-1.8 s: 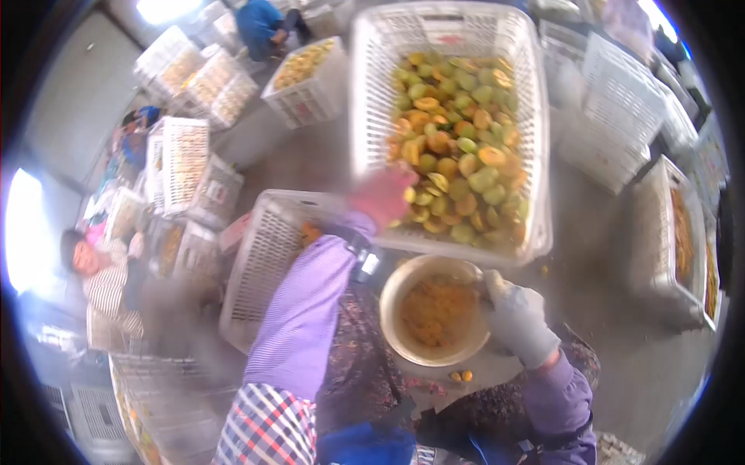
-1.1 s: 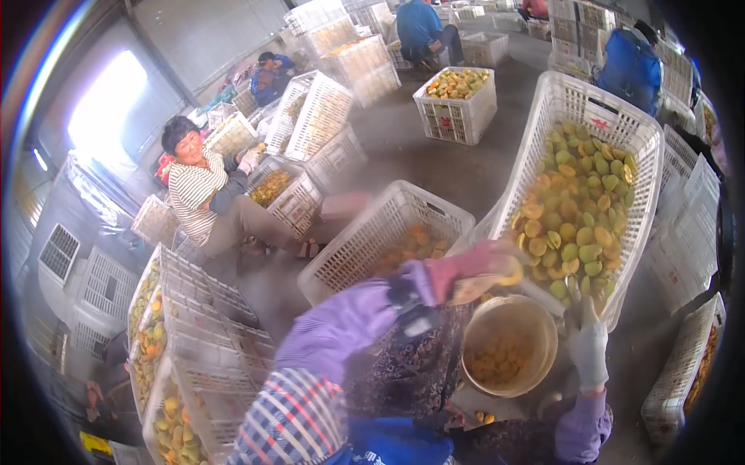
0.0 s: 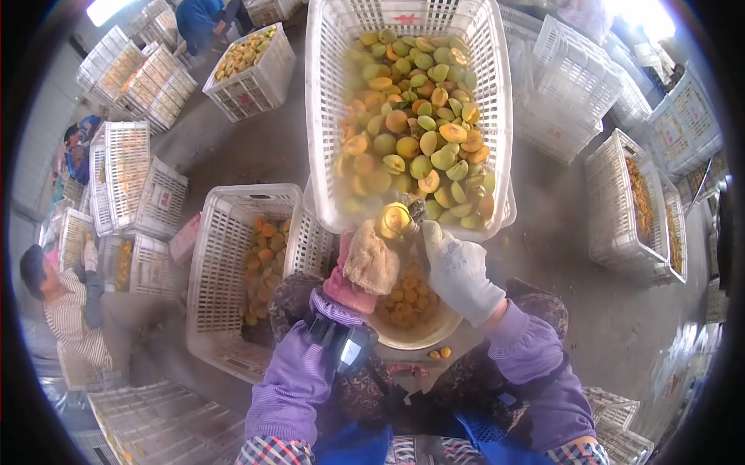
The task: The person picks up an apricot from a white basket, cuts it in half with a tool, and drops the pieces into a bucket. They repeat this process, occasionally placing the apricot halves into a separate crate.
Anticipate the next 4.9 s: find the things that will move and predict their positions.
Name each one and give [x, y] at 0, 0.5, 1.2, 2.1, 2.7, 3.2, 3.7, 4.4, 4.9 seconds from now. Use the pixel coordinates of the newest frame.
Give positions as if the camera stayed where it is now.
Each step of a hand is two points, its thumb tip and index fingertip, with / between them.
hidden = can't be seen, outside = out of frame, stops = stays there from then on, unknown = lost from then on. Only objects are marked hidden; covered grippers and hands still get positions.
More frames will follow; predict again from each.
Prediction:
metal pitting tool: [419, 217] [408, 230] [420, 229] [429, 234] [450, 200] [414, 230] [416, 217] [405, 249] [410, 250]
apricot half: [395, 219] [387, 228] [390, 234] [415, 252] [431, 223] [386, 218] [396, 224] [390, 233] [399, 234]
left hand: [394, 247]/[393, 224] [390, 241]/[389, 224] [397, 245]/[397, 228] [419, 251]/[425, 222] [373, 230]/[397, 224] [380, 228]/[395, 210] [386, 236]/[399, 223] [384, 214]/[395, 214] [389, 210]/[402, 217]
right hand: [432, 252]/[430, 230] [419, 266]/[415, 238] [441, 246]/[434, 232] [447, 253]/[443, 237] [441, 231]/[440, 224] [419, 248]/[424, 226] [422, 256]/[427, 228] [416, 278]/[409, 252] [418, 279]/[412, 247]

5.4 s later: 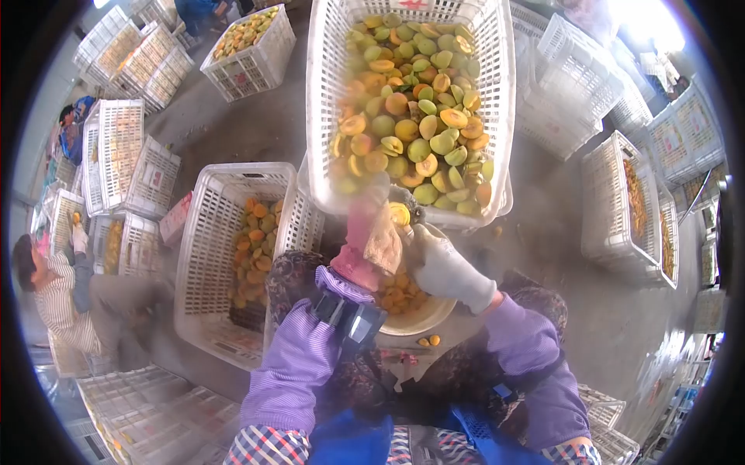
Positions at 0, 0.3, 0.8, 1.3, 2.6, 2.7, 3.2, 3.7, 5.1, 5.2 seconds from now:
metal pitting tool: [409, 232] [411, 235] [414, 244] [421, 256] [439, 257] [443, 257] [452, 243] [447, 226] [379, 224] [379, 225]
apricot half: [398, 215] [403, 217] [409, 228] [303, 200] hidden hidden hidden hidden hidden hidden
apricot half: hidden hidden hidden hidden hidden hidden [391, 152] [299, 208] [354, 216] [353, 216]
left hand: [385, 190]/[397, 194] [392, 183]/[398, 182] [414, 189]/[427, 205] [285, 181]/[295, 166] [388, 168]/[372, 157] [388, 162]/[368, 150] [395, 164]/[382, 143] [306, 191]/[323, 173] [326, 189]/[345, 177] [326, 190]/[344, 178]
right hand: [416, 262]/[405, 235] [415, 262]/[409, 242] [412, 278]/[414, 280] [431, 277]/[432, 263] [453, 278]/[455, 264] [455, 275]/[459, 264] [455, 254]/[462, 244] [453, 246]/[459, 230] [391, 258]/[388, 217] [393, 260]/[389, 218]

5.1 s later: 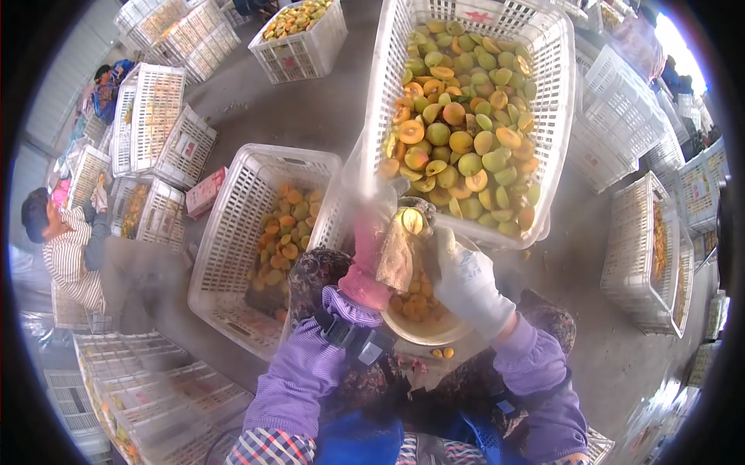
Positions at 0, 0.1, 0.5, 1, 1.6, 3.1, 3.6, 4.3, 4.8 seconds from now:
metal pitting tool: [430, 232] [429, 233] [427, 243] [439, 244] [438, 253] [466, 300] [475, 283] [478, 243] [471, 235]
apricot half: [409, 221] [408, 221] [412, 228] [423, 228] [430, 237] hidden hidden hidden hidden
left hand: [386, 189]/[405, 180] [385, 190]/[404, 181] [392, 211]/[409, 197] [396, 225]/[411, 220] [414, 196]/[433, 223] [395, 183]/[386, 156] [433, 149]/[424, 132] [456, 265]/[464, 238] [461, 250]/[461, 224]
right hand: [436, 268]/[440, 227] [437, 270]/[439, 228] [429, 277]/[435, 245] [437, 281]/[442, 248] [440, 283]/[436, 244] [476, 321]/[480, 294] [485, 293]/[492, 288] [473, 270]/[482, 259] [468, 276]/[476, 239]

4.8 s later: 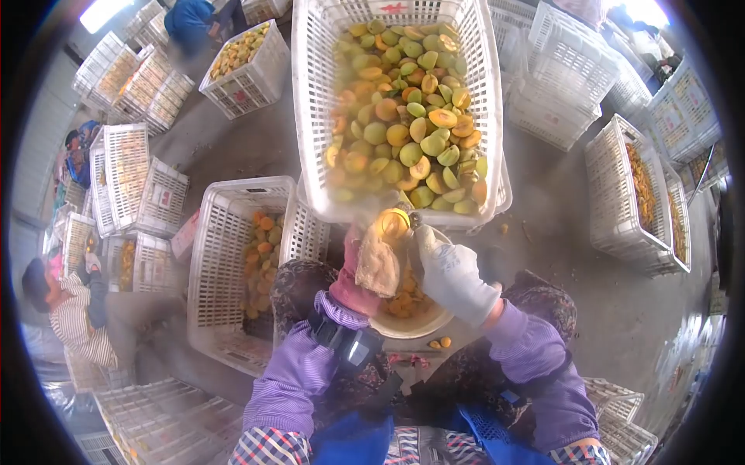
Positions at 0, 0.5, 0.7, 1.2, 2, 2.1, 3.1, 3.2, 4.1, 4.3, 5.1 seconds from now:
metal pitting tool: [416, 223] [402, 253] [400, 250] [399, 255] [407, 278] [407, 279] [435, 269] [438, 265] [442, 230] [436, 222] [421, 215]
apricot half: [395, 222] [392, 238] [392, 233] [393, 236] [315, 233] [285, 240] hidden hidden hidden hidden hidden
left hand: [399, 240]/[397, 215] [370, 205]/[391, 221] [369, 205]/[395, 223] [378, 230]/[391, 221] [289, 206]/[309, 208] [263, 217]/[278, 215] [414, 267]/[422, 248] [414, 272]/[423, 252] [371, 171]/[363, 152] [369, 181]/[355, 163] [413, 214]/[409, 179]
right hand: [422, 263]/[422, 225] [410, 276]/[405, 253] [405, 277]/[408, 256] [402, 278]/[396, 266] [425, 306]/[415, 285] [427, 302]/[422, 284] [442, 287]/[445, 270] [445, 284]/[447, 266] [444, 245]/[453, 235] [446, 241]/[453, 226] [430, 241]/[438, 224]

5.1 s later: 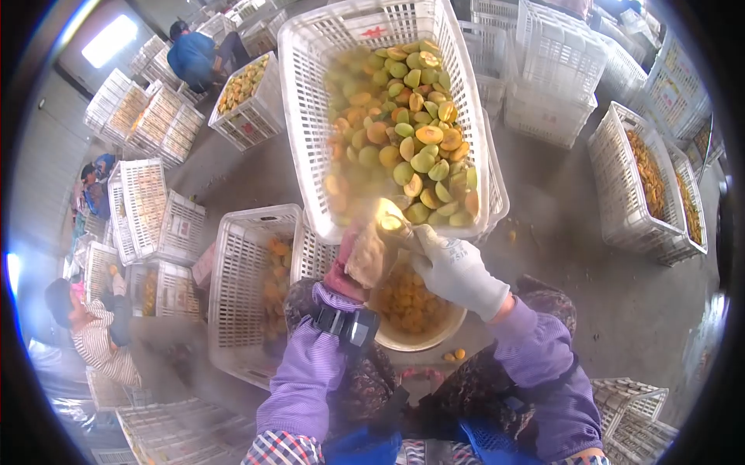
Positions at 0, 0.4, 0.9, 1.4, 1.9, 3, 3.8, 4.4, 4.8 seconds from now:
metal pitting tool: [405, 231] [410, 224] [400, 249] [399, 253] [399, 256] [390, 254] [435, 282] [444, 249] [404, 225]
apricot half: [389, 215] [387, 223] [387, 235] [387, 237] [393, 234] [380, 240] [279, 250] hidden hidden
left hand: [399, 231]/[392, 198] [399, 238]/[404, 217] [384, 229]/[395, 217] [373, 201]/[390, 212] [387, 213]/[395, 213] [379, 241]/[372, 218] [268, 234]/[277, 228] [376, 198]/[373, 176] [368, 227]/[369, 206]
right hand: [416, 255]/[423, 238] [416, 252]/[421, 232] [412, 273]/[409, 246] [398, 276]/[406, 266] [395, 281]/[400, 273] [403, 280]/[389, 247] [443, 289]/[447, 279] [457, 265]/[463, 252] [418, 242]/[429, 241]

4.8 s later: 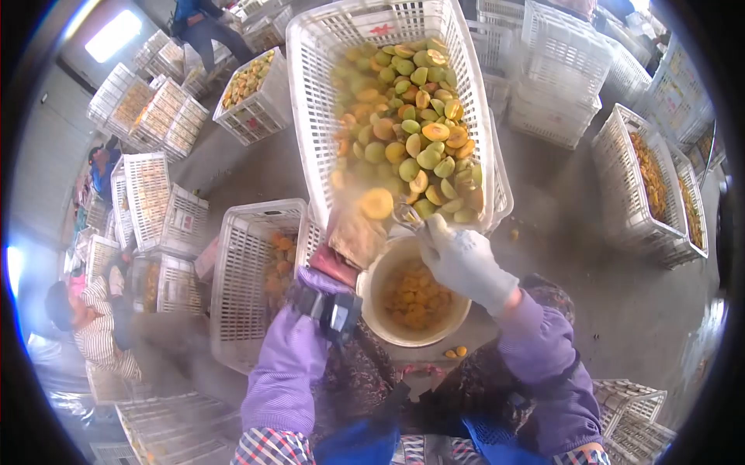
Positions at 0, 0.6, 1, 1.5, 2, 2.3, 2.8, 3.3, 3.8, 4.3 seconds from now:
metal pitting tool: [411, 220] [407, 219] [407, 218] [407, 225] [402, 253] [403, 256] [406, 258] [433, 279] [446, 234] [430, 232]
apricot half: [375, 203] [384, 223] [387, 224] [387, 226] [396, 235] [396, 237] [386, 229] hidden hidden hidden
left hand: [374, 221]/[375, 200] [391, 235]/[392, 213] [389, 246]/[386, 231] [388, 241]/[387, 237] [380, 210]/[392, 225] [383, 204]/[402, 228] [388, 217]/[394, 207] [285, 234]/[280, 220] [380, 195]/[376, 197] [391, 207]/[406, 195]
right hand: [424, 237]/[436, 235] [420, 257]/[418, 221] [417, 255]/[416, 228] [409, 264]/[409, 233] [401, 280]/[408, 281] [402, 285]/[402, 288] [421, 279]/[423, 264] [445, 286]/[450, 274] [458, 250]/[466, 240] [433, 247]/[444, 238]

